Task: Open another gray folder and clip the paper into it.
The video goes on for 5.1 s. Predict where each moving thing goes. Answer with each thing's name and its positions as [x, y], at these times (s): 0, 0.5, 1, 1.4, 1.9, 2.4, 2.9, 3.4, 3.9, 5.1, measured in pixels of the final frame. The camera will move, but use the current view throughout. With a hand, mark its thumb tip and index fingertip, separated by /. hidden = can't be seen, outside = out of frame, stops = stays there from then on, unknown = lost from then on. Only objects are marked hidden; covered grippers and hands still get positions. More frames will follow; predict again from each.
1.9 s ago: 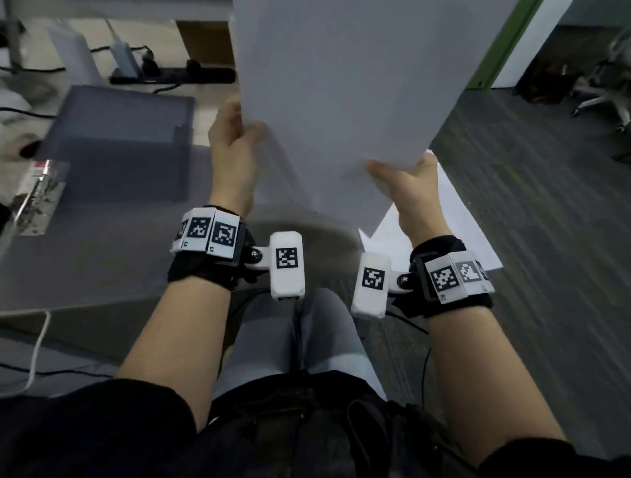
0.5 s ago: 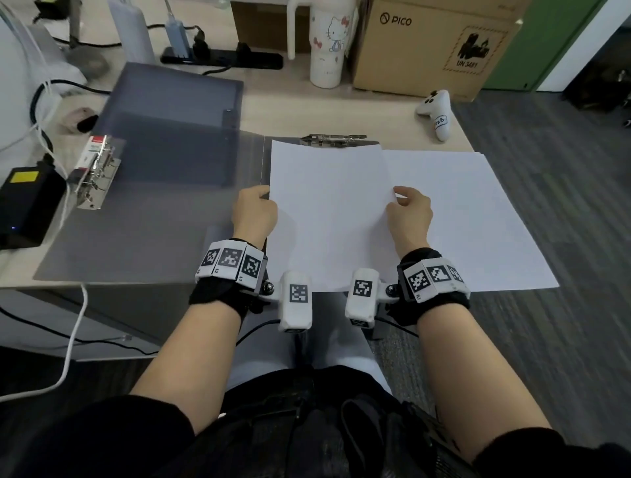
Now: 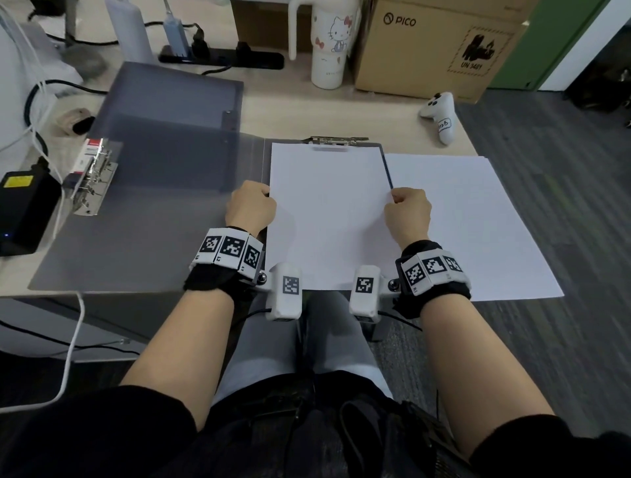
white paper stack: [330, 212] [330, 211] [329, 200] [329, 193] [328, 193] [330, 194] [330, 194] [332, 197] [351, 202] [351, 202]
left hand: [255, 210]/[271, 207] [258, 200]/[265, 202] [312, 174]/[311, 155] [301, 171]/[298, 170] [304, 140]/[310, 142] [316, 112]/[315, 114] [301, 138]/[299, 140] [301, 134]/[301, 137] [326, 167]/[320, 157] [405, 210]/[410, 201]
right hand: [399, 218]/[400, 209] [392, 208]/[399, 206] [364, 169]/[381, 158] [344, 152]/[357, 145] [327, 152]/[333, 130] [329, 160]/[333, 133] [328, 160]/[333, 133] [330, 162]/[337, 133] [352, 186]/[353, 177] [521, 239]/[534, 229]

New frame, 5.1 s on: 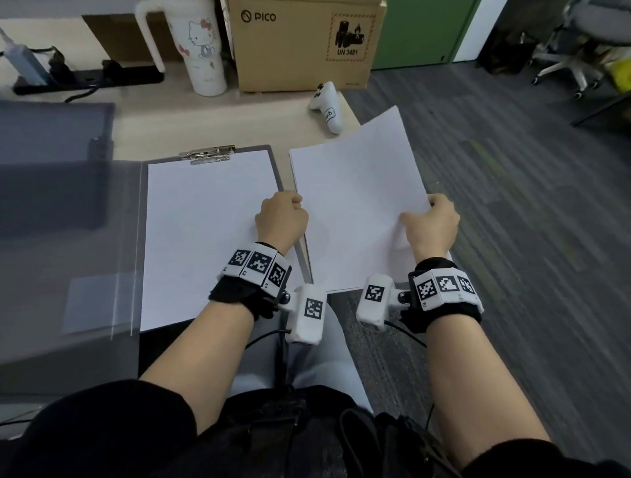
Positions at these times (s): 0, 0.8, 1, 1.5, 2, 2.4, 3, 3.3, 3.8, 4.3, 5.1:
white paper stack: [360, 202] [340, 78] [312, 96] [320, 106] [315, 106] [241, 112] [124, 202] [112, 223] [129, 225] [123, 229] [116, 230]
gray clip folder: [123, 241] [123, 241] [123, 241] [123, 241] [123, 241] [123, 241] [123, 241] [45, 289] [221, 193] stops
left hand: [292, 209]/[300, 198] [246, 131]/[256, 118] [231, 163]/[229, 137] [236, 156]/[233, 143] [239, 163]/[240, 155] [160, 151]/[153, 143] outside outside [6, 268]/[12, 254] [18, 279]/[13, 254] [35, 276]/[14, 253]
right hand: [408, 216]/[420, 203] [403, 117]/[413, 116] [352, 160]/[359, 152] [333, 183]/[340, 172] [326, 184]/[334, 170] [272, 161]/[274, 153] [152, 219]/[165, 209] [137, 235]/[156, 226] [149, 233]/[194, 221] [151, 233]/[170, 227] [137, 241]/[172, 220]

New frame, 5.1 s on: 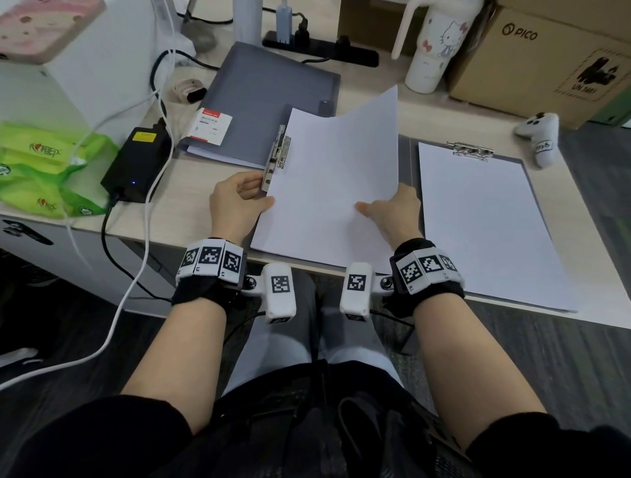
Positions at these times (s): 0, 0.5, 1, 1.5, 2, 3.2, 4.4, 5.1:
white paper stack: [485, 219] [485, 219] [485, 219] [485, 219] [485, 219] [485, 219] [485, 219] [524, 301]
gray clip folder: [408, 182] [409, 185] [409, 181] [409, 185] [408, 183] [408, 182] [469, 147] [477, 206]
left hand: [273, 200]/[263, 175] [288, 181]/[283, 164] [301, 155]/[285, 134] [270, 139]/[274, 161] [281, 157]/[268, 166] [269, 183]/[267, 190] [488, 151]/[502, 132] [528, 230]/[531, 223]
right hand: [352, 202]/[378, 194] [358, 207]/[389, 186] [355, 208]/[399, 189] [355, 207]/[396, 192] [355, 206]/[395, 192] [354, 208]/[396, 191] [586, 177]/[473, 145] [603, 250]/[595, 255]

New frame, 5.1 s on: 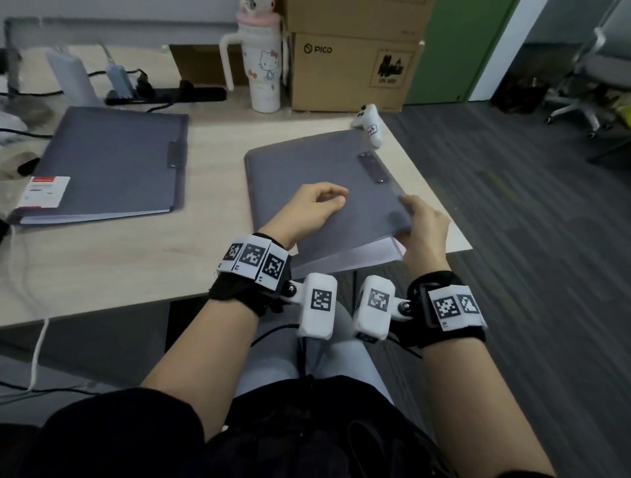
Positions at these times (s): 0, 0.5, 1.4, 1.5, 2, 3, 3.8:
gray clip folder: [330, 192] [319, 208] [287, 191] [268, 185] [185, 170] [103, 153] [107, 154]
left hand: [342, 198]/[348, 192] [285, 211]/[290, 201] [232, 211]/[229, 198] [212, 204]/[208, 187] [109, 193]/[91, 176] [30, 181]/[51, 158] [52, 160]/[47, 152]
right hand: [400, 196]/[395, 201] [384, 225]/[389, 233] [340, 208]/[371, 214] [323, 200]/[349, 210] [244, 191]/[246, 190] [152, 160]/[166, 163] [161, 167]/[184, 170]

